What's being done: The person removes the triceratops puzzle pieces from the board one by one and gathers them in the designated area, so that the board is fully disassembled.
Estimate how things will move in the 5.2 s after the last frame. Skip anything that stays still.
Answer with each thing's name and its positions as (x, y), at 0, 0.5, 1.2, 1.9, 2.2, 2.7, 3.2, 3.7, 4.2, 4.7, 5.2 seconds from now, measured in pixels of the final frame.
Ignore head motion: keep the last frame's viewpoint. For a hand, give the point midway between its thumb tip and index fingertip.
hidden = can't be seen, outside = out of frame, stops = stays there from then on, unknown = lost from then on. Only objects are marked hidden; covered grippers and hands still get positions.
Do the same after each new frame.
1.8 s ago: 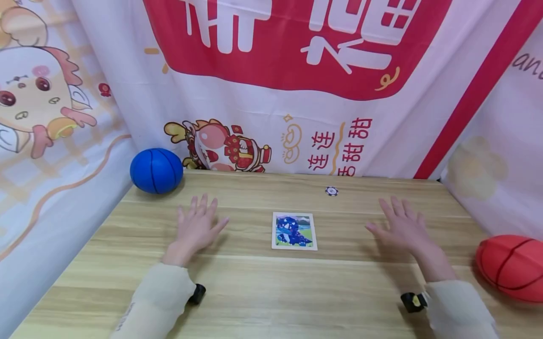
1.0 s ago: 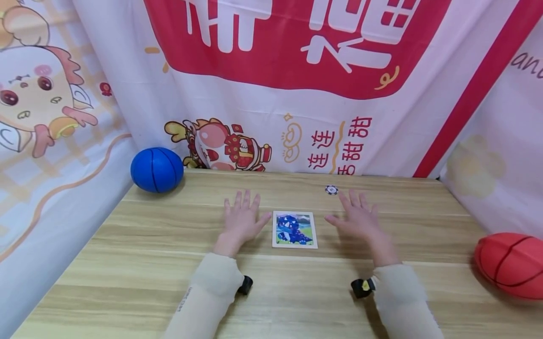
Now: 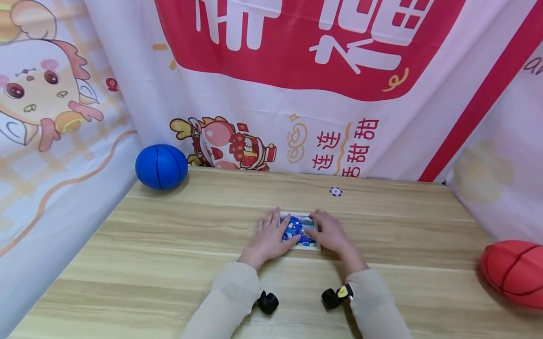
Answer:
gray and pale blue corner puzzle piece: (309, 221) (309, 221) (309, 221) (309, 221) (309, 221) (309, 221) (309, 221) (309, 221) (308, 219) (310, 218) (332, 213)
right hand: (303, 220) (304, 221) (305, 221) (306, 221) (306, 221) (307, 220) (306, 221) (308, 219) (307, 217) (309, 216) (329, 213)

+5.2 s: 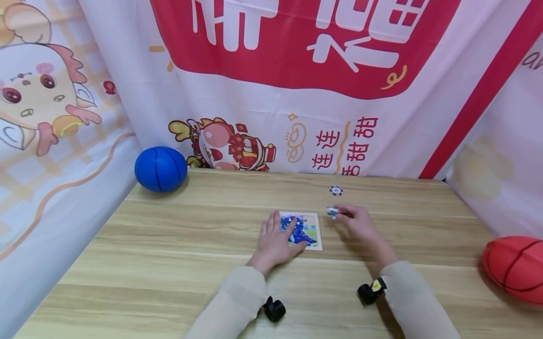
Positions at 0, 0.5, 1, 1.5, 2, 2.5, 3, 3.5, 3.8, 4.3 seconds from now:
gray and pale blue corner puzzle piece: (333, 212) (365, 213) (383, 216) stops
right hand: (330, 212) (360, 211) (381, 214) (386, 215) (385, 215) (379, 206) (342, 208) (312, 213) (303, 218) (300, 221)

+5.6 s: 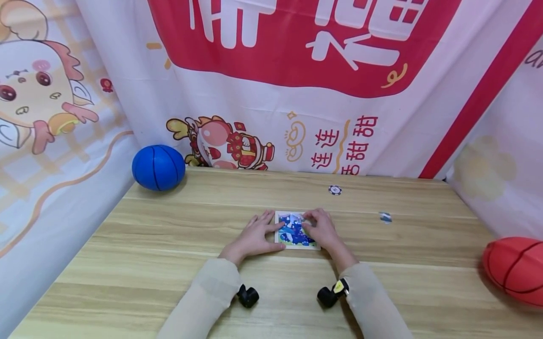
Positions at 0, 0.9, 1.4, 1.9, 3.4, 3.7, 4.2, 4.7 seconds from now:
blue and white edge puzzle piece: (297, 219) (296, 218) (296, 218) (316, 212) (367, 213) stops
right hand: (298, 220) (296, 216) (296, 216) (316, 211) (368, 213) stops

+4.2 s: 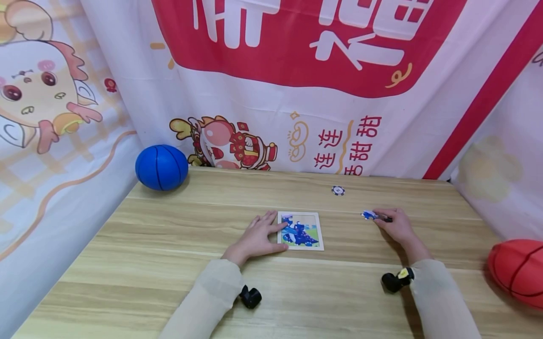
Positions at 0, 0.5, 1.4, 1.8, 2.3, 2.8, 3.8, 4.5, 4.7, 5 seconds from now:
right hand: (370, 214) (370, 213) (336, 200) (309, 207) (293, 216) (288, 223) (287, 222) (287, 217) stops

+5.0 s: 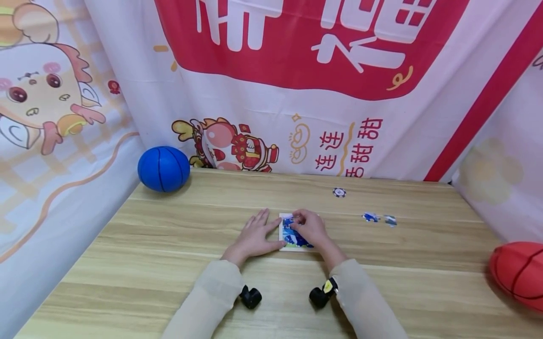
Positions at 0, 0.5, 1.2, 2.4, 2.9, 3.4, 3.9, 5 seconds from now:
blue and lilac corner puzzle piece: (289, 221) (300, 214) (337, 208) (351, 215) stops
right hand: (287, 219) (299, 212) (336, 206) (351, 213) (349, 213) (349, 212) (342, 208) (310, 231)

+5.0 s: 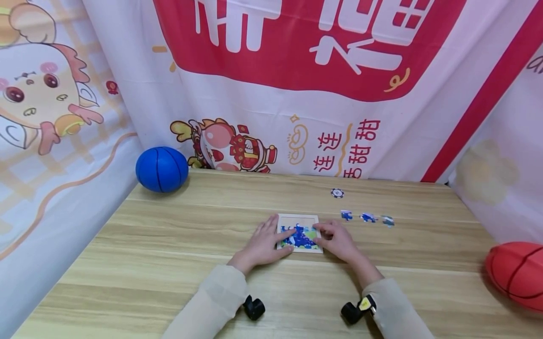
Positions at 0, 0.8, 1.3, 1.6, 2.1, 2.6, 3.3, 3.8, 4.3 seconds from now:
green and light blue puzzle piece: (311, 234) (311, 233) (311, 232) (311, 231) (312, 228) (338, 223) (386, 226) (397, 233) (395, 237)
right hand: (309, 232) (308, 232) (309, 231) (309, 231) (311, 229) (337, 223) (386, 226) (396, 233) (394, 236)

